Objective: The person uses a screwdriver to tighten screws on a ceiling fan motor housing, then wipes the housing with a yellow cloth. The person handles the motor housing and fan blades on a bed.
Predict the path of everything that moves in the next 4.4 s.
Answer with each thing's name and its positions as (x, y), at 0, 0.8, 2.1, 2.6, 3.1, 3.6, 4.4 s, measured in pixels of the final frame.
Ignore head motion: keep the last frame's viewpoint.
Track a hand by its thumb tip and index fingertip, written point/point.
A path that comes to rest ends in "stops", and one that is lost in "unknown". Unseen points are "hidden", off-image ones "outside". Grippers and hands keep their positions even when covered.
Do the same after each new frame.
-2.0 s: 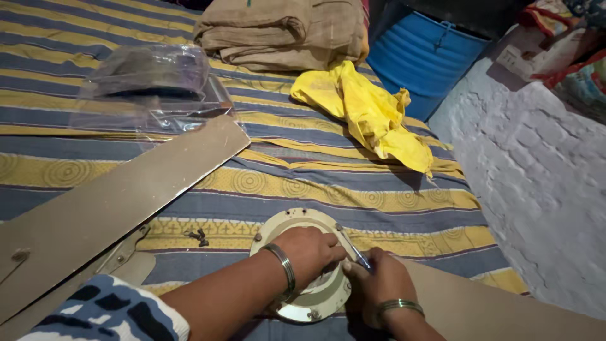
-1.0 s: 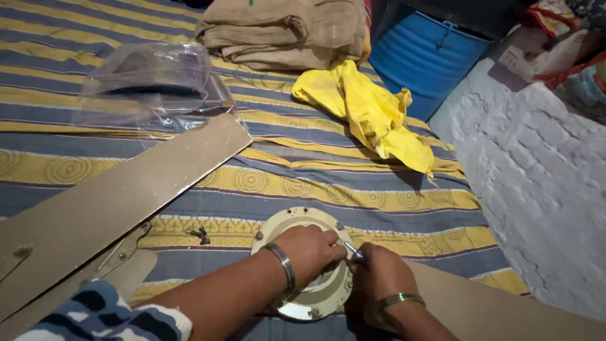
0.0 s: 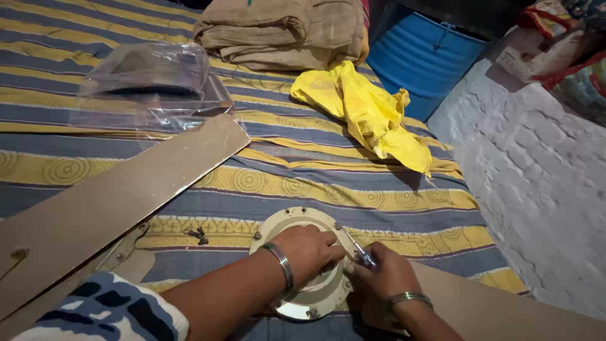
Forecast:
blue-handled screwdriver: (362, 254) (355, 255) (249, 192) (223, 211) (301, 201) (376, 254) (374, 258)
left hand: (318, 271)/(335, 258) (309, 272)/(337, 259) (207, 218)/(218, 193) (197, 234)/(206, 212) (215, 236)/(237, 210) (279, 249)/(313, 215) (310, 293)/(330, 255)
right hand: (351, 266)/(365, 258) (352, 272)/(354, 265) (243, 204)/(250, 196) (222, 224)/(233, 216) (291, 208)/(299, 200) (371, 252)/(383, 240) (374, 263)/(380, 248)

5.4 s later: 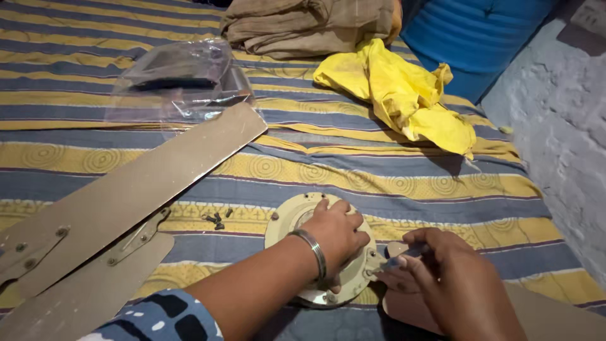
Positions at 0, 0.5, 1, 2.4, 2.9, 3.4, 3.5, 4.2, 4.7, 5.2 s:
blue-handled screwdriver: (398, 260) (399, 261) (399, 260) (396, 265) (388, 262) (382, 262) (382, 261) (386, 255) stops
right hand: (401, 257)/(413, 236) (402, 260)/(415, 240) (398, 257)/(412, 237) (412, 276)/(410, 263) (406, 275)/(406, 265) (402, 273)/(395, 266) (393, 297)/(385, 286) (414, 279)/(424, 290) (384, 282)/(380, 272) (405, 265)/(396, 256)

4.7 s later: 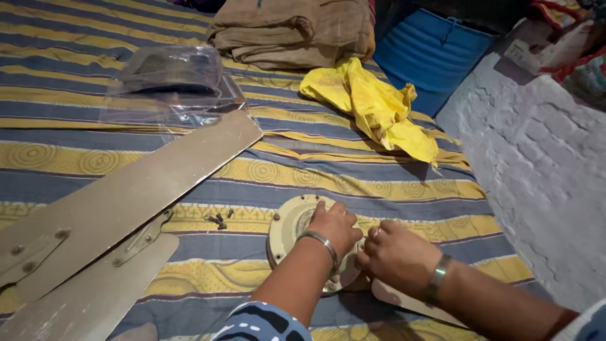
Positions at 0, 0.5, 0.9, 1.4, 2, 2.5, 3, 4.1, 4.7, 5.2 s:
right hand: (373, 266)/(369, 258) (387, 253)/(380, 246) (392, 259)/(395, 257) (377, 268)/(386, 258) (379, 268)/(371, 257) (375, 257)/(379, 255) (393, 263)/(377, 248) (378, 271)/(389, 261) (379, 269)/(377, 256) (390, 266)/(389, 267)

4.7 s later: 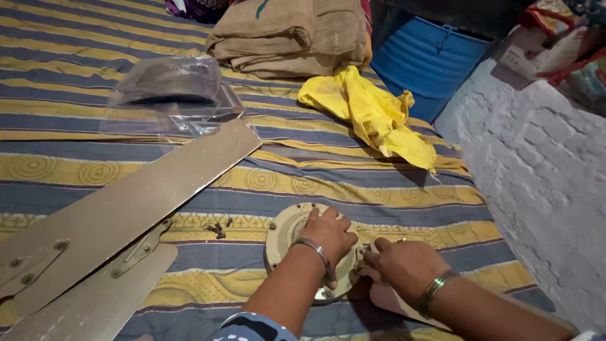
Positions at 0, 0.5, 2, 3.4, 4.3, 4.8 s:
left hand: (328, 289)/(348, 241) (328, 291)/(349, 242) (328, 291)/(352, 242) (328, 293)/(359, 228) (330, 288)/(363, 227) (330, 290)/(364, 226)
right hand: (377, 275)/(375, 261) (389, 271)/(388, 273) (383, 260)/(378, 256) (366, 263)/(378, 249) (362, 265)/(368, 263) (360, 272)/(374, 264)

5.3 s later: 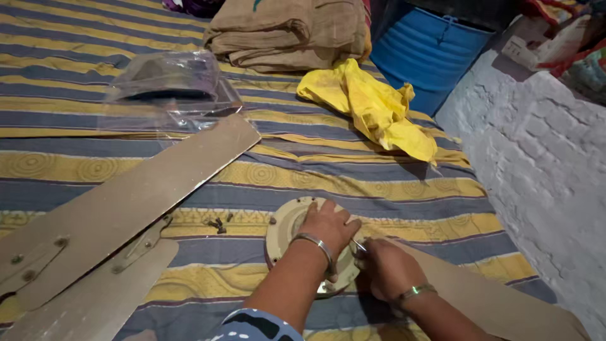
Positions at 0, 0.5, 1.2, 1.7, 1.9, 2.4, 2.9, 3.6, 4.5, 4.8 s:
right hand: (360, 264)/(365, 258) (358, 263)/(366, 253) (362, 266)/(364, 258) (360, 262)/(365, 247) (353, 260)/(372, 249) (354, 262)/(369, 239) (356, 262)/(368, 236) (356, 258)/(376, 242) (354, 264)/(367, 236) (359, 259)/(369, 242)

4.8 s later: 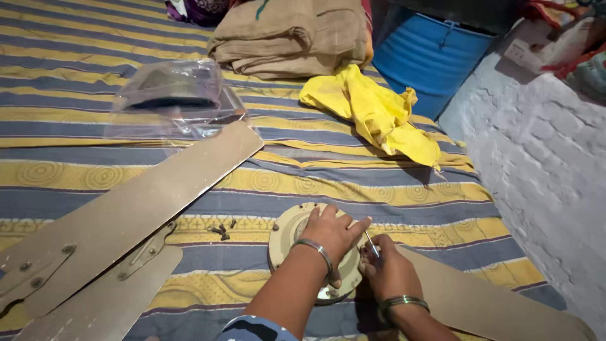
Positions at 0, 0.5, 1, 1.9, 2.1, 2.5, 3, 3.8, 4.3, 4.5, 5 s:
blue-handled screwdriver: (373, 247) (375, 253) (373, 249) (341, 206) (317, 186) (237, 191) (224, 214) (204, 250) (183, 289) (183, 289) hidden
left hand: (330, 288)/(369, 218) (329, 289)/(368, 218) (329, 287)/(369, 215) (313, 234)/(303, 178) (262, 223)/(254, 179) (220, 227)/(221, 198) (218, 231)/(221, 203) (233, 161)/(266, 79) (98, 112)/outside outside outside
right hand: (363, 265)/(373, 247) (354, 265)/(375, 250) (362, 264)/(369, 250) (326, 217)/(338, 214) (306, 199)/(318, 196) (239, 209)/(247, 206) (226, 226)/(239, 204) (225, 116)/(254, 76) (111, 33)/outside outside outside

